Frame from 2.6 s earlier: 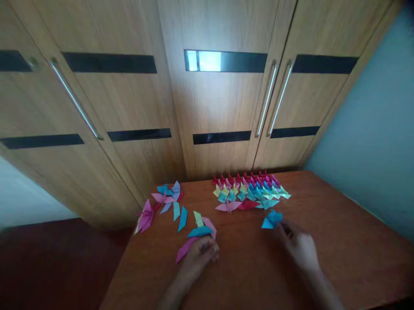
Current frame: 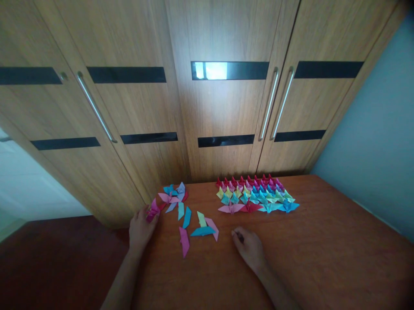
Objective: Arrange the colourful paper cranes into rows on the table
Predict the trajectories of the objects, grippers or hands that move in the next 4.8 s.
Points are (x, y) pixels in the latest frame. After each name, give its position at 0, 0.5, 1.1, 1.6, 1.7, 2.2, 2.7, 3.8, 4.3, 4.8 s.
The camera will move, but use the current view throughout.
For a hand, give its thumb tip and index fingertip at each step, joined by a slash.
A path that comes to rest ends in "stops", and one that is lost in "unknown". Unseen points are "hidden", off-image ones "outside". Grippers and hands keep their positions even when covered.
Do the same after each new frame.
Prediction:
magenta paper crane: (153, 211) (166, 216) (183, 221) (224, 238) (223, 241) (220, 252) (219, 243) (219, 234) (230, 229) (264, 221)
left hand: (157, 212)/(150, 206) (162, 219)/(163, 214) (181, 220)/(182, 218) (218, 246)/(221, 240) (212, 241)/(214, 232) (218, 246)/(217, 253) (212, 242)/(210, 251) (214, 238)/(214, 248) stops
right hand: (235, 232)/(234, 239) (235, 232)/(234, 239) (233, 232)/(231, 237) (230, 239)/(227, 241) (232, 240)/(228, 242) (227, 246)/(225, 254) (236, 238)/(236, 244) (225, 240)/(224, 246) (237, 235)/(237, 240) (269, 228)/(272, 229)

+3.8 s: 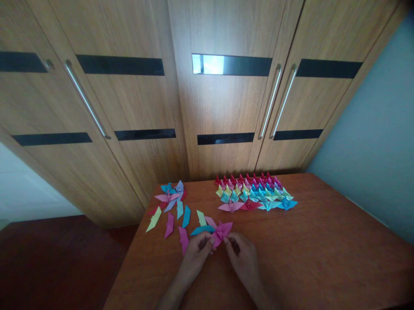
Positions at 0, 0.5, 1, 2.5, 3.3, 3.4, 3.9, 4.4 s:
magenta paper crane: (221, 233) (232, 228) (265, 219) (286, 211) stops
light pink paper crane: (167, 198) (167, 198) (167, 198) (167, 198) (168, 199) (169, 198) (178, 200) (225, 229)
left hand: (215, 238)/(215, 247) (217, 240)/(216, 249) (216, 241)/(216, 249) (215, 240)/(215, 248) (164, 198)/(162, 200) (168, 197)/(164, 201) (174, 204)/(174, 205) (222, 237)/(225, 238)
right hand: (227, 239)/(225, 245) (237, 234)/(238, 238) (269, 226)/(271, 227) (291, 217)/(294, 219) (239, 231)/(239, 238) (238, 230)/(239, 238) (238, 229)/(239, 236) (229, 233)/(228, 239)

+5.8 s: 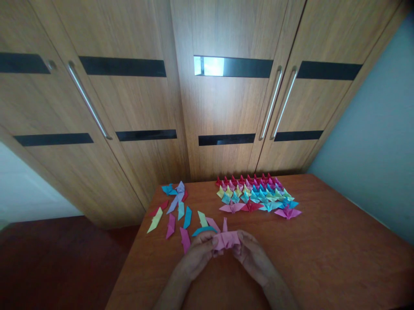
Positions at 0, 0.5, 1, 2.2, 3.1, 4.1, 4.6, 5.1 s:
light pink paper crane: (226, 239) (228, 240) (220, 226) (263, 222) (268, 215) stops
left hand: (218, 240)/(219, 244) (218, 241)/(217, 247) (217, 228)/(218, 240) (221, 232)/(224, 245) (221, 234)/(225, 248) (219, 232)/(222, 242) (180, 194)/(180, 193) (184, 189)/(184, 193)
right hand: (237, 235)/(236, 240) (244, 229)/(247, 242) (237, 233)/(238, 240) (269, 227)/(270, 226) (273, 221)/(274, 222) (264, 222)/(264, 222) (239, 229)/(241, 238) (239, 227)/(241, 236)

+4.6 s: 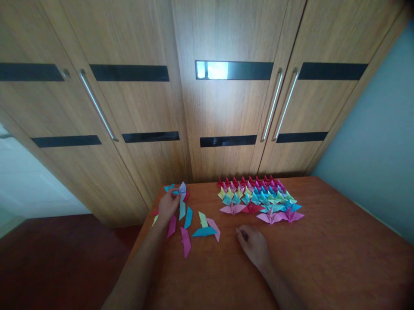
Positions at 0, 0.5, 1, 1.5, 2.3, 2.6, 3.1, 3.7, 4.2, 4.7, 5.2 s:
lavender paper crane: (181, 191) (186, 189) (221, 216) (230, 239) (231, 241) (233, 244) (233, 240) (225, 226) (229, 233) (243, 228) (247, 221)
left hand: (182, 194)/(182, 194) (186, 189)/(186, 193) (214, 219)/(219, 220) (223, 234)/(225, 222) (228, 241)/(227, 246) (228, 243)/(230, 247) (224, 240)/(224, 245) (217, 228)/(217, 237) (225, 235)/(223, 244) stops
right hand: (239, 231)/(241, 239) (240, 229)/(241, 238) (241, 229)/(237, 232) (237, 235)/(237, 234) (237, 242)/(235, 249) (242, 243)/(240, 249) (248, 237)/(246, 244) (256, 226)/(255, 236) (235, 241)/(232, 244) (249, 235)/(248, 238) (252, 226)/(252, 229)

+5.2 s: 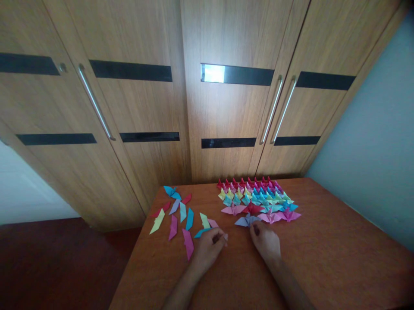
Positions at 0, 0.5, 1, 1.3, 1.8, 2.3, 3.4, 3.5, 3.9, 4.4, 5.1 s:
blue paper crane: (172, 193) (172, 193) (172, 193) (172, 193) (171, 192) (178, 192) (227, 232) (227, 232) (229, 231) (229, 240) (232, 247)
left hand: (226, 235)/(226, 245) (225, 234)/(225, 245) (226, 234)/(225, 245) (221, 229)/(221, 239) (174, 194)/(171, 192) (176, 191)/(174, 192) (220, 237)/(225, 235) (219, 236)/(225, 235) (222, 235)/(227, 238) (220, 231)/(218, 218) (228, 244)/(228, 252)
right hand: (253, 226)/(253, 229) (255, 224)/(255, 227) (256, 224)/(256, 225) (254, 227)/(254, 228) (247, 231)/(246, 236) (248, 230)/(246, 235) (233, 237)/(229, 240) (233, 238)/(230, 242) (234, 237)/(232, 241) (236, 241)/(235, 250) (238, 242)/(237, 253)

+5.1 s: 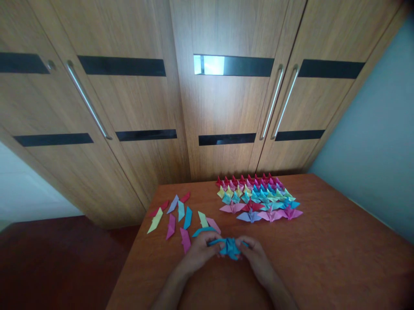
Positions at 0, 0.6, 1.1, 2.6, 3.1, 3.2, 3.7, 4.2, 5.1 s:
blue paper crane: (230, 247) (228, 235) (228, 230) (233, 218) stops
flat blue folded paper: (203, 232) hidden hidden hidden (207, 231) (209, 232) (202, 229) (195, 231) (233, 250)
flat light pink folded paper: (214, 225) (214, 225) (214, 225) (214, 225) (213, 229) (215, 229) (202, 226) stops
flat yellow folded paper: (203, 220) (203, 220) (203, 220) (203, 220) (200, 216) (200, 216) (186, 218) (187, 220) (189, 224)
flat magenta folded paper: (186, 240) (186, 240) (186, 240) (186, 240) (186, 240) (186, 240) (177, 237) (178, 240) (181, 247)
left hand: (226, 244)/(225, 252) (215, 231)/(215, 240) (221, 232)/(219, 239) (216, 230)/(218, 234) (209, 228)/(213, 226) (210, 232)/(215, 224) (203, 237)/(206, 225) (187, 238)/(192, 230) (228, 256)/(229, 259)
right hand: (236, 242)/(235, 253) (248, 231)/(249, 245) (235, 239)/(233, 242) (238, 223)/(240, 226) (236, 238)/(235, 241) (235, 243)/(234, 248) (236, 246)/(234, 253) (235, 246)/(235, 251) (235, 248)/(234, 248)

